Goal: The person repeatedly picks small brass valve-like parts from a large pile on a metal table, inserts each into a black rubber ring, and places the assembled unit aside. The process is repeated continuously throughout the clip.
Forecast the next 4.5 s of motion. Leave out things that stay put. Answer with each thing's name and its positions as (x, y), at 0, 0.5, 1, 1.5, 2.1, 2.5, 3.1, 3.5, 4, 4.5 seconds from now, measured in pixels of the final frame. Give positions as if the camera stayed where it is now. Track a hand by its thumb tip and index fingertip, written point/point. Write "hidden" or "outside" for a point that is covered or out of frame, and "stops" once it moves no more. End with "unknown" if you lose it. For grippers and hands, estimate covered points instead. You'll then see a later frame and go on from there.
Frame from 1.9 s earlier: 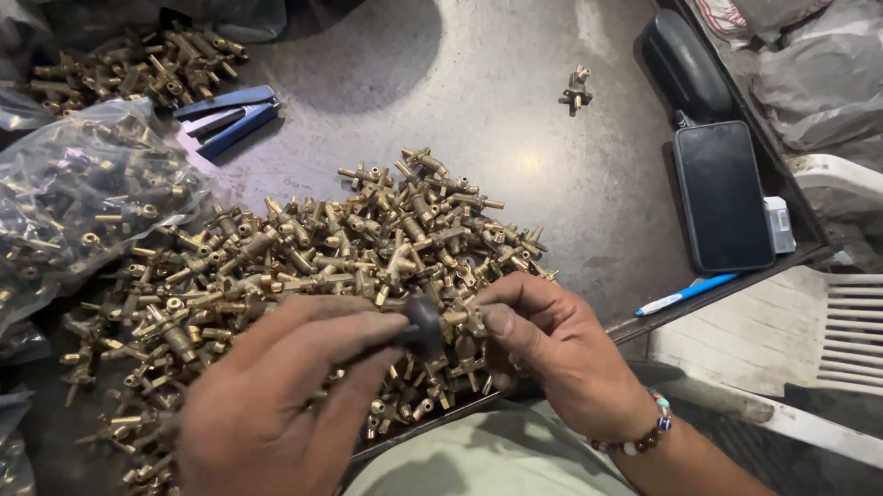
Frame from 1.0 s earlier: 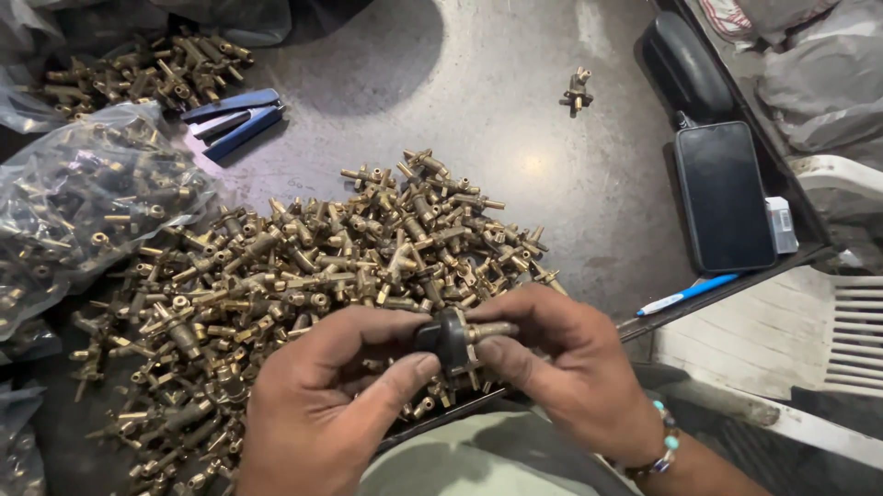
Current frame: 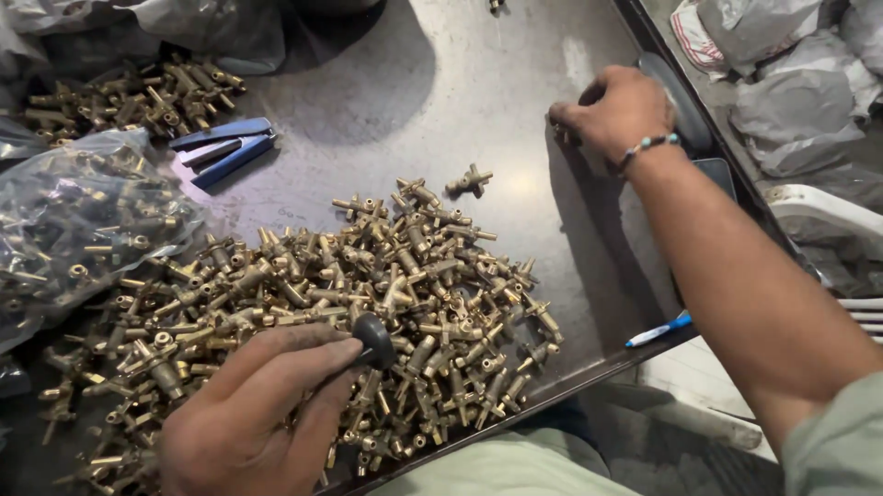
black round knob: (373, 340) (432, 343) (447, 362) (457, 375) (431, 379) (349, 360) (332, 338) (426, 369) (423, 395) (421, 352)
brass valve: (566, 130) (512, 274) (486, 352) (492, 377) (464, 377) hidden hidden hidden hidden hidden
brass valve: (469, 182) (469, 182) (469, 182) (469, 182) (469, 182) (469, 199) (472, 304) (470, 348) (455, 398) (457, 338)
left hand: (352, 372)/(348, 341) (408, 374)/(399, 341) (423, 390)/(416, 358) (430, 399)/(429, 367) (404, 400)/(404, 369) (331, 390)/(325, 357) (322, 374)/(300, 342) (404, 398)/(391, 364) (391, 401)/(393, 374) (396, 382)/(388, 351)
right hand: (558, 110)/(591, 109) (537, 259)/(518, 246) (513, 349)/(495, 332) (502, 387)/(497, 359) (481, 366)/(468, 362) (477, 205)/(462, 183) (499, 306)/(485, 292) (492, 356)/(478, 328) (467, 417)/(469, 396) (480, 331)/(462, 324)

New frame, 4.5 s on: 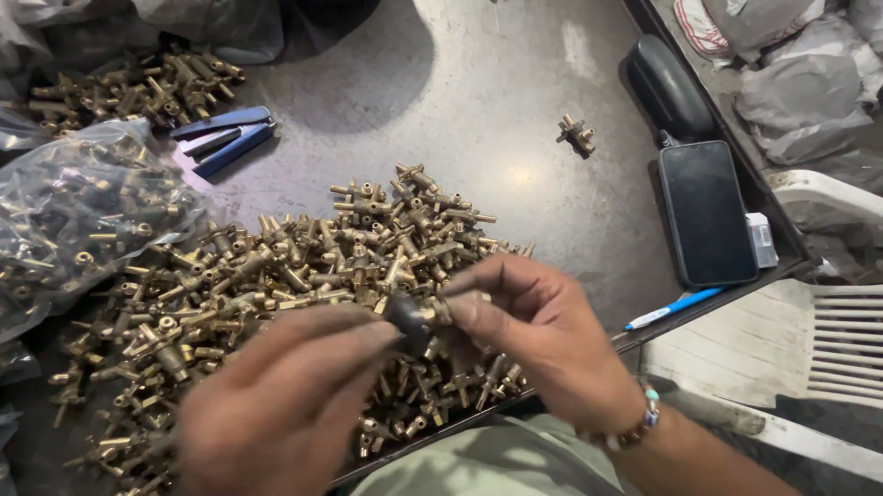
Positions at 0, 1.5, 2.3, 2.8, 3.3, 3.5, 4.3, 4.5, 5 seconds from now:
black round knob: (407, 324) (446, 355) (450, 379) (451, 399) (429, 363) (338, 325) (357, 360) (410, 407) (410, 445)
brass valve: (575, 135) (474, 357) (478, 374) (484, 406) (459, 368) (378, 294) hidden hidden hidden
brass valve: hidden hidden hidden (458, 77) (458, 77) (458, 77) (476, 226) (454, 393) (435, 453)
left hand: (383, 354)/(373, 322) (425, 382)/(419, 354) (415, 406)/(422, 385) (420, 415)/(422, 392) (392, 391)/(394, 364) (326, 360)/(314, 330) (348, 394)/(329, 363) (394, 441)/(374, 408) (397, 477)/(380, 446)
right hand: (467, 305)/(450, 300) (484, 353)/(466, 349) (483, 369)/(475, 372) (488, 414)/(483, 390) (467, 350)/(459, 361) (423, 283)/(416, 258) (491, 221)/(490, 219) (503, 376)/(495, 354) (479, 429)/(478, 401)

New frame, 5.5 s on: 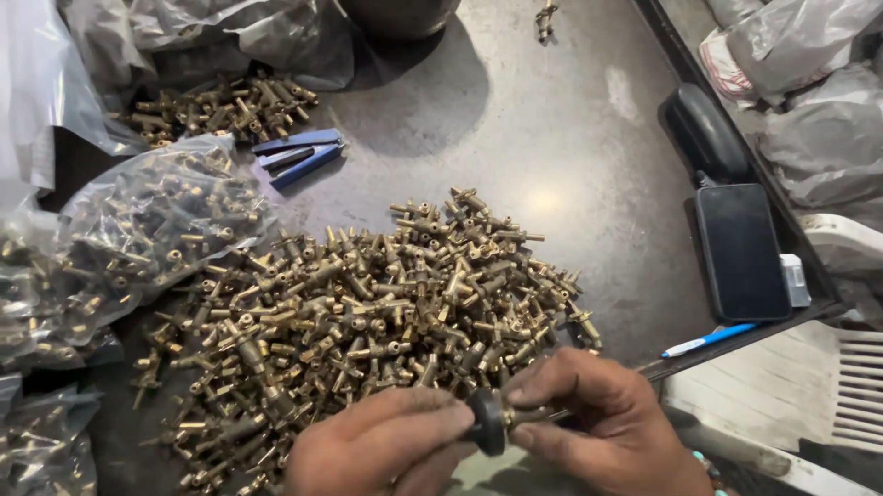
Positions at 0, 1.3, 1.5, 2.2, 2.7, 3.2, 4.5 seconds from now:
black round knob: (486, 420) (464, 366) (469, 378) (450, 395) (454, 362) (465, 370) (393, 341)
brass valve: (521, 415) (487, 337) (489, 348) (466, 364) (486, 324) (492, 335) (557, 72)
left hand: (465, 443)/(456, 414) (434, 394)/(436, 368) (442, 404)/(440, 377) (428, 388)/(441, 379) (437, 388)/(428, 365) (445, 400)/(441, 377) (372, 371)/(365, 349)
right hand: (524, 435)/(522, 404) (494, 365)/(494, 352) (498, 379)/(498, 365) (491, 392)/(491, 368) (516, 362)/(488, 329) (529, 340)/(491, 338) (537, 205)/(551, 173)

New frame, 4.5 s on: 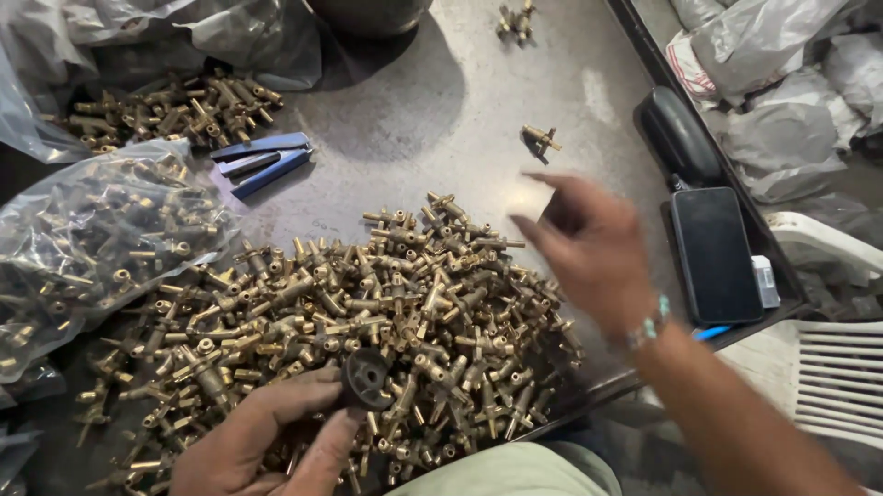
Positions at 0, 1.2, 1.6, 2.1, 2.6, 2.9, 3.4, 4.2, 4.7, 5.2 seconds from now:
black round knob: (366, 379) (433, 401) (436, 395) (448, 425) (462, 450) (438, 474) (449, 457) (389, 400) (392, 398) (408, 370)
brass valve: (539, 141) (505, 321) (477, 384) (480, 421) (489, 445) (443, 461) (466, 439) (443, 364) hidden hidden
brass valve: hidden hidden hidden hidden hidden hidden hidden (555, 108) (555, 108) (566, 135)
left hand: (344, 414)/(336, 390) (407, 435)/(401, 403) (415, 423)/(408, 389) (431, 454)/(427, 420) outside/(444, 468) (408, 477)/(419, 449) (415, 480)/(420, 464) (356, 441)/(354, 411) (369, 392)/(370, 399) (382, 411)/(370, 381)
right hand: (513, 225)/(527, 191) (537, 312)/(504, 281) (506, 376)/(486, 361) (498, 415)/(477, 403) (502, 444)/(485, 454) (480, 478)/(468, 442) (486, 451)/(473, 445) (480, 378)/(470, 361) (560, 127)/(573, 90) (551, 156)/(563, 143)

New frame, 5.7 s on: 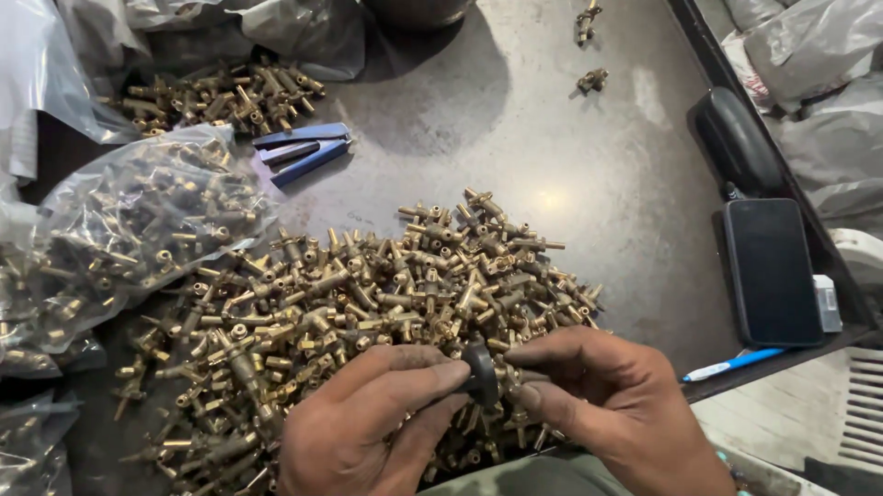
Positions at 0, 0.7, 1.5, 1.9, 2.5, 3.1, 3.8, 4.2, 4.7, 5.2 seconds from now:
black round knob: (480, 373) (470, 399) (395, 347) (416, 343) (457, 335) (491, 404) (501, 380) (368, 336) (407, 339) (477, 360)
brass valve: (592, 81) (592, 81) (592, 81) (624, 72) (550, 271) (528, 400) (535, 367) hidden hidden hidden
brass valve: (513, 378) (511, 403) hidden hidden hidden hidden hidden hidden hidden hidden
brass valve: hidden hidden hidden hidden (682, 133) (682, 133) (682, 133) (682, 133) (639, 160) (595, 301)
left hand: (457, 404)/(458, 368) (446, 416)/(454, 374) (381, 370)/(370, 342) (397, 365)/(391, 339) (442, 367)/(432, 331) (462, 421)/(464, 394) (467, 416)/(472, 392) (352, 364)/(342, 335) (385, 367)/(385, 339) (457, 381)/(453, 350)
right hand: (535, 396)/(521, 361) (516, 423)/(518, 386) (559, 220)/(570, 168) (627, 80)/(627, 50) (566, 269)/(556, 259) (538, 416)/(541, 386) (542, 369)/(529, 361) (656, 152)/(672, 114) (644, 172)/(652, 157) (602, 314)/(594, 287)

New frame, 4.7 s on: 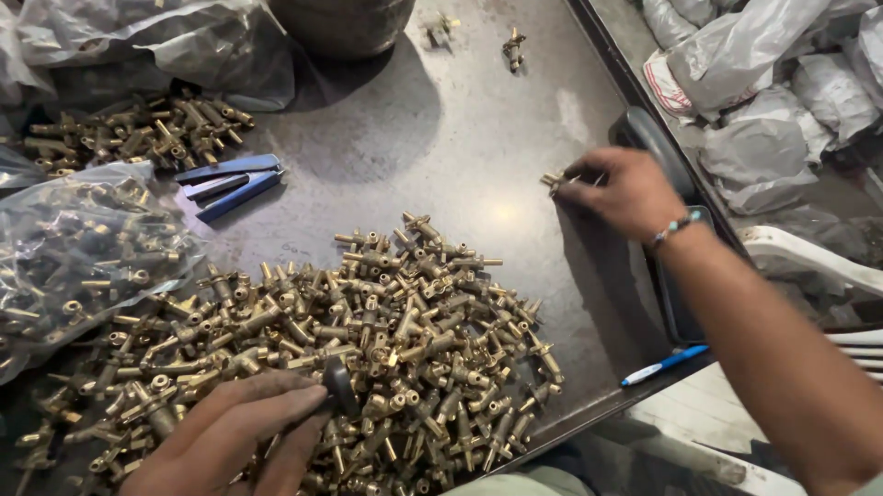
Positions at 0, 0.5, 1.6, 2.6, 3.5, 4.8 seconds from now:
black round knob: (339, 386) (405, 406) (442, 434) (310, 420) (448, 468) (378, 406)
brass valve: (561, 183) (518, 332) (478, 435) hidden hidden hidden
brass valve: (440, 30) (440, 30) (440, 30) (553, 312) (482, 439) (473, 346)
left hand: (317, 419)/(314, 390) (387, 429)/(379, 399) (418, 463)/(415, 419) (300, 448)/(293, 408) (414, 483)/(413, 439) (369, 437)/(361, 416)
right hand: (569, 193)/(575, 177) (531, 340)/(524, 313) (479, 443)/(470, 422) (568, 325)/(563, 309) (491, 471)/(497, 445) (515, 375)/(505, 338)

